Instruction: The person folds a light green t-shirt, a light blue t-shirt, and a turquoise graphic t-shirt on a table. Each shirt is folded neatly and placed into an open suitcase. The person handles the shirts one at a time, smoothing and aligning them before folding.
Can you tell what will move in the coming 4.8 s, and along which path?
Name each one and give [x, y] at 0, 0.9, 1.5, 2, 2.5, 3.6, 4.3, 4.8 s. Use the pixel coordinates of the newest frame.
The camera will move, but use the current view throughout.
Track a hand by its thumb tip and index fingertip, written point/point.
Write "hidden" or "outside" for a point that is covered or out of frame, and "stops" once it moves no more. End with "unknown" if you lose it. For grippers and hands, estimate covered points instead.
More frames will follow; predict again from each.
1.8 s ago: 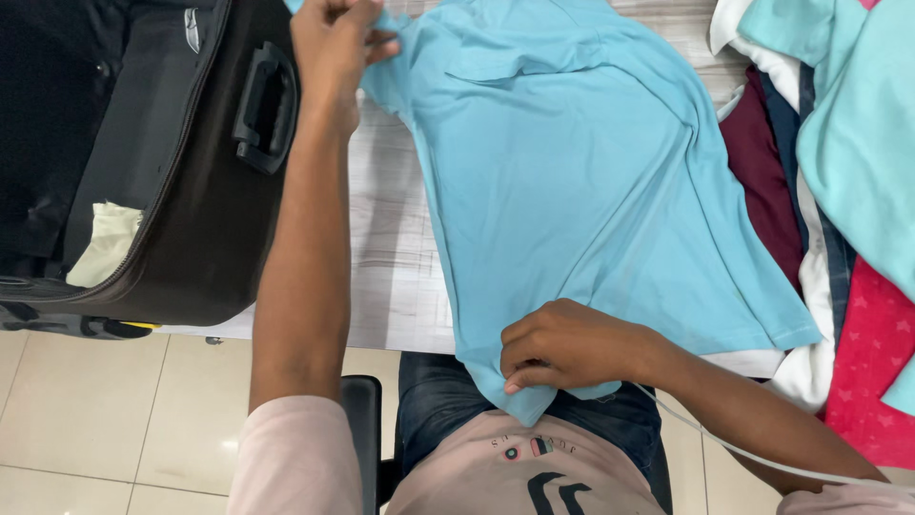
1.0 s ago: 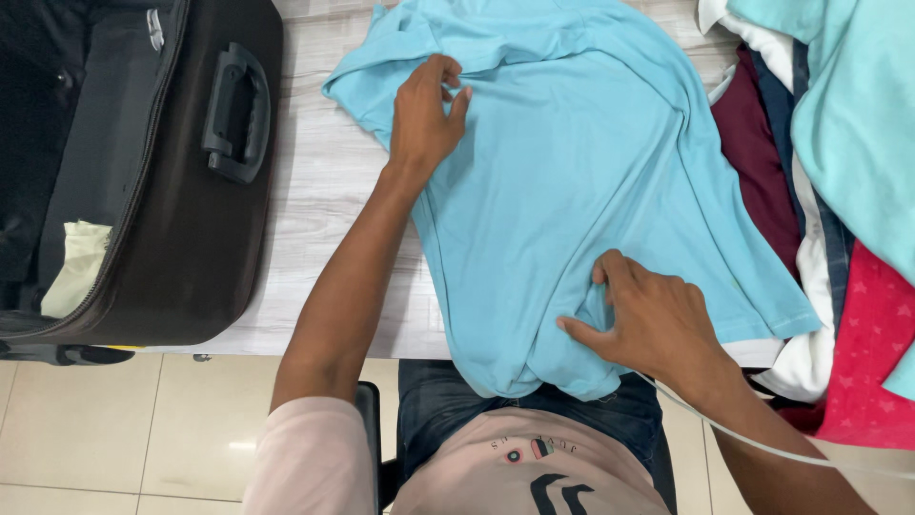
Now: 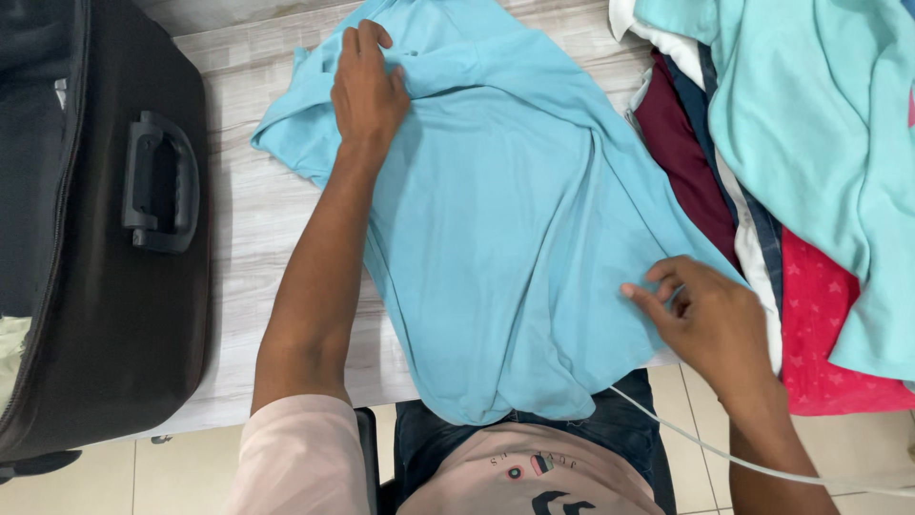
light blue t-shirt: [483, 222] [488, 229] [495, 235] [496, 239] [497, 237] [499, 215] stops
left hand: [395, 71]/[382, 46] [386, 103]/[374, 109] [397, 301]/[375, 324] [417, 347]/[404, 351] [427, 350]/[443, 332] [258, 102]/[252, 103] [304, 123]/[310, 73] [258, 16]/[272, 27]
right hand: [627, 296]/[658, 282] [667, 284]/[696, 277] [507, 447]/[511, 429] [438, 444]/[476, 414] [478, 404]/[490, 398] [565, 400]/[553, 381] [591, 379]/[579, 389] [593, 379]/[575, 386]

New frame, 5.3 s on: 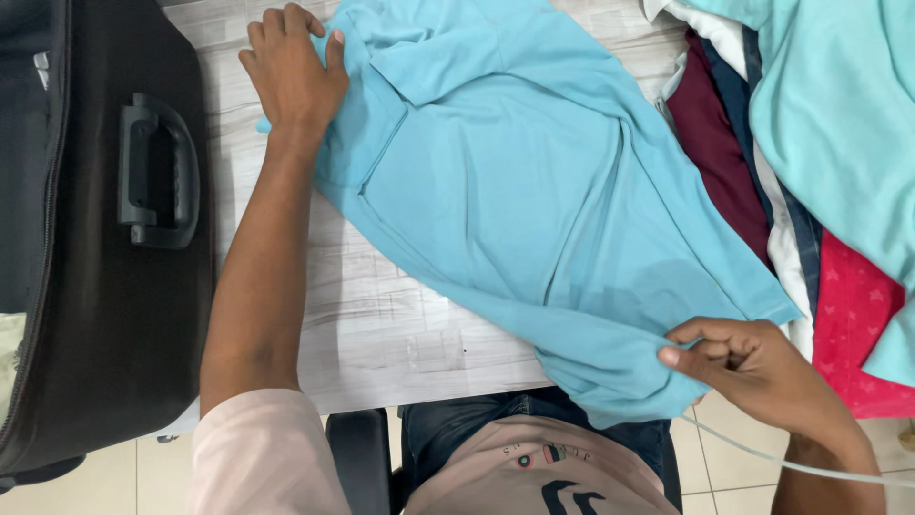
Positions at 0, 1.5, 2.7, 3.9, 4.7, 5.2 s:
light blue t-shirt: [526, 207] [522, 212] [512, 216] [517, 228] [522, 232] [473, 257]
left hand: [336, 40]/[311, 33] [328, 151]/[293, 152] [290, 118]/[249, 109] [554, 411]/[557, 393] [543, 383]/[539, 369] [304, 302]/[336, 303]
right hand: [664, 355]/[669, 360] [498, 435]/[557, 422] [586, 405]/[599, 392] [687, 311]/[671, 294] [758, 321]/[734, 295] [784, 72]/[763, 79]

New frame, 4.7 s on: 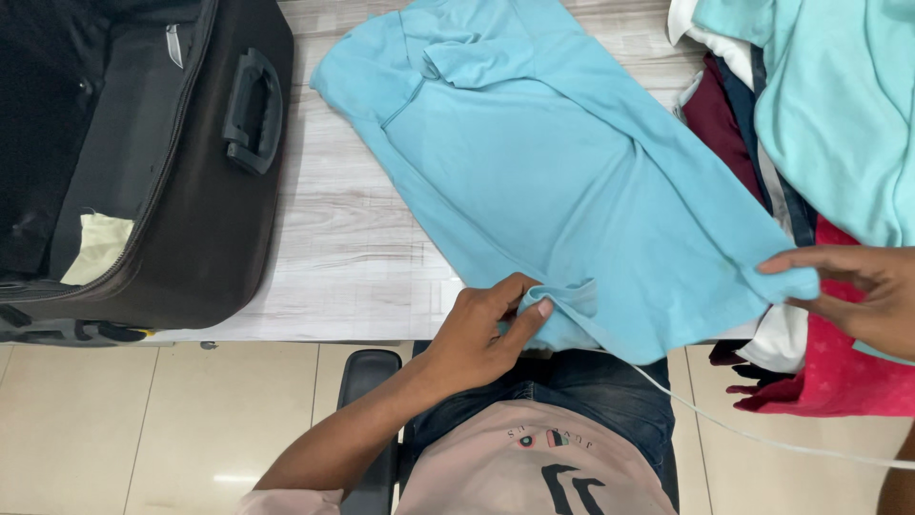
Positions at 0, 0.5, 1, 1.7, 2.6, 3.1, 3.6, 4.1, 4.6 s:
light blue t-shirt: [543, 186] [498, 198] [495, 131] [486, 133] [484, 129] [478, 127] outside [507, 147] [542, 185]
left hand: [548, 304]/[546, 300] [357, 195]/[381, 207] [342, 80]/[310, 95] [327, 98]/[305, 95] [313, 65]/[306, 69] [348, 67]/[340, 78] [331, 47]/[313, 14] [453, 295]/[468, 257] [512, 220]/[495, 194]
right hand: [753, 293]/[732, 267] [790, 67]/[772, 74] [602, 18]/[615, 37] [574, 39]/[603, 15] outside/[572, 5] [508, 24]/[525, 14] outside [669, 114]/[651, 105] [682, 109]/[715, 94]

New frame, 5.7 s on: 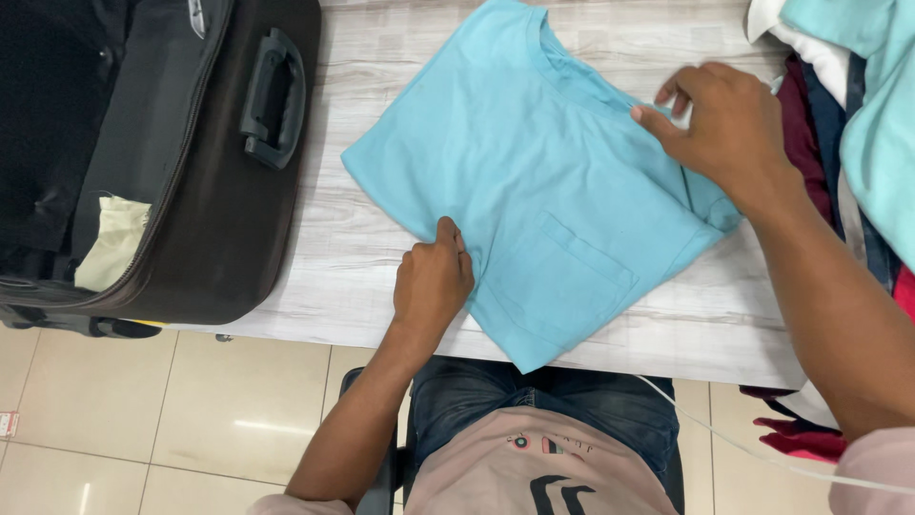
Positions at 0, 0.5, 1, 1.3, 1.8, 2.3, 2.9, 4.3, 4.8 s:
light blue t-shirt: [536, 186] [551, 174] [561, 166] [563, 165] [585, 43] [575, 176] [588, 136] [568, 174] [569, 175]
left hand: [459, 250]/[451, 245] [518, 302]/[520, 293] [434, 132]/[375, 121] [447, 106]/[433, 121] outside [409, 160]/[413, 182] [416, 107]/[408, 100] [525, 166]/[476, 119] [547, 137]/[512, 132]
right hand: [638, 117]/[674, 111] [697, 135]/[723, 116] [679, 171]/[721, 161] [688, 139]/[687, 134] outside [725, 198]/[724, 188] [773, 115]/[777, 89] [633, 189]/[643, 212] [621, 155]/[635, 155]

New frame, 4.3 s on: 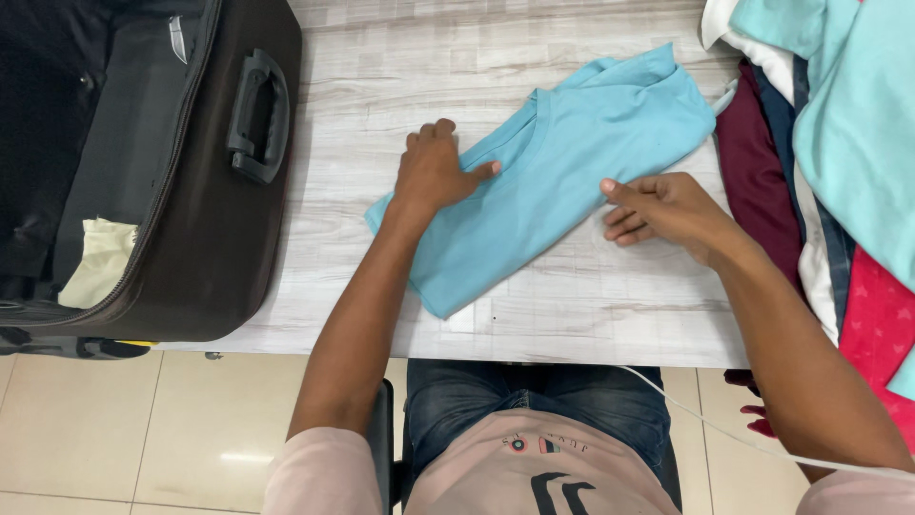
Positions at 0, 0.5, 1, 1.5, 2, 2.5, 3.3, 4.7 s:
light blue t-shirt: [543, 175] [545, 176] [555, 33] [540, 185] [528, 201] [522, 185] [531, 212] [509, 231]
left hand: [502, 168]/[452, 126] [520, 140]/[489, 138] [506, 79]/[497, 71] [492, 200]/[473, 208] [496, 257]/[452, 202] [488, 193]/[460, 169] [509, 188]/[519, 127] [470, 258]/[453, 238]
right hand: [606, 185]/[619, 208] [592, 153]/[606, 153] outside [591, 179]/[611, 177] [583, 234]/[591, 190] [556, 177]/[583, 129] [547, 268]/[575, 242] [554, 242]/[567, 182]

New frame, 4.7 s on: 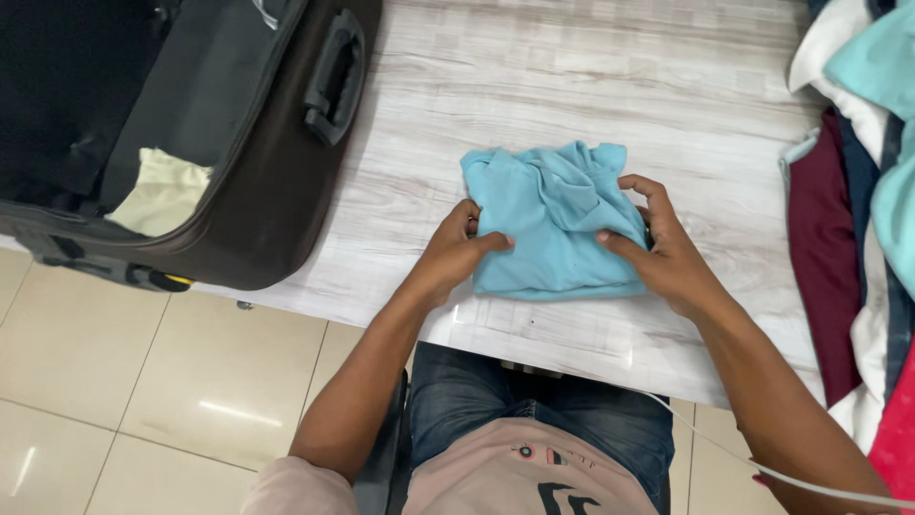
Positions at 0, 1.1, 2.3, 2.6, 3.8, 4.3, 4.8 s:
light blue t-shirt: [553, 222] [150, 77] [209, 123] [225, 82] stops
turquoise graphic t-shirt: [886, 100] hidden hidden hidden outside [679, 200] [674, 211]
left hand: [511, 241]/[494, 220] outside [206, 185]/[211, 173] [136, 117]/[138, 125] [593, 196]/[579, 200] [539, 109]/[503, 107] [578, 203]/[591, 147]
right hand: [598, 239]/[620, 183] outside [205, 38]/[223, 44] [327, 116]/[310, 66] outside [538, 238]/[507, 201] [529, 289]/[518, 235]

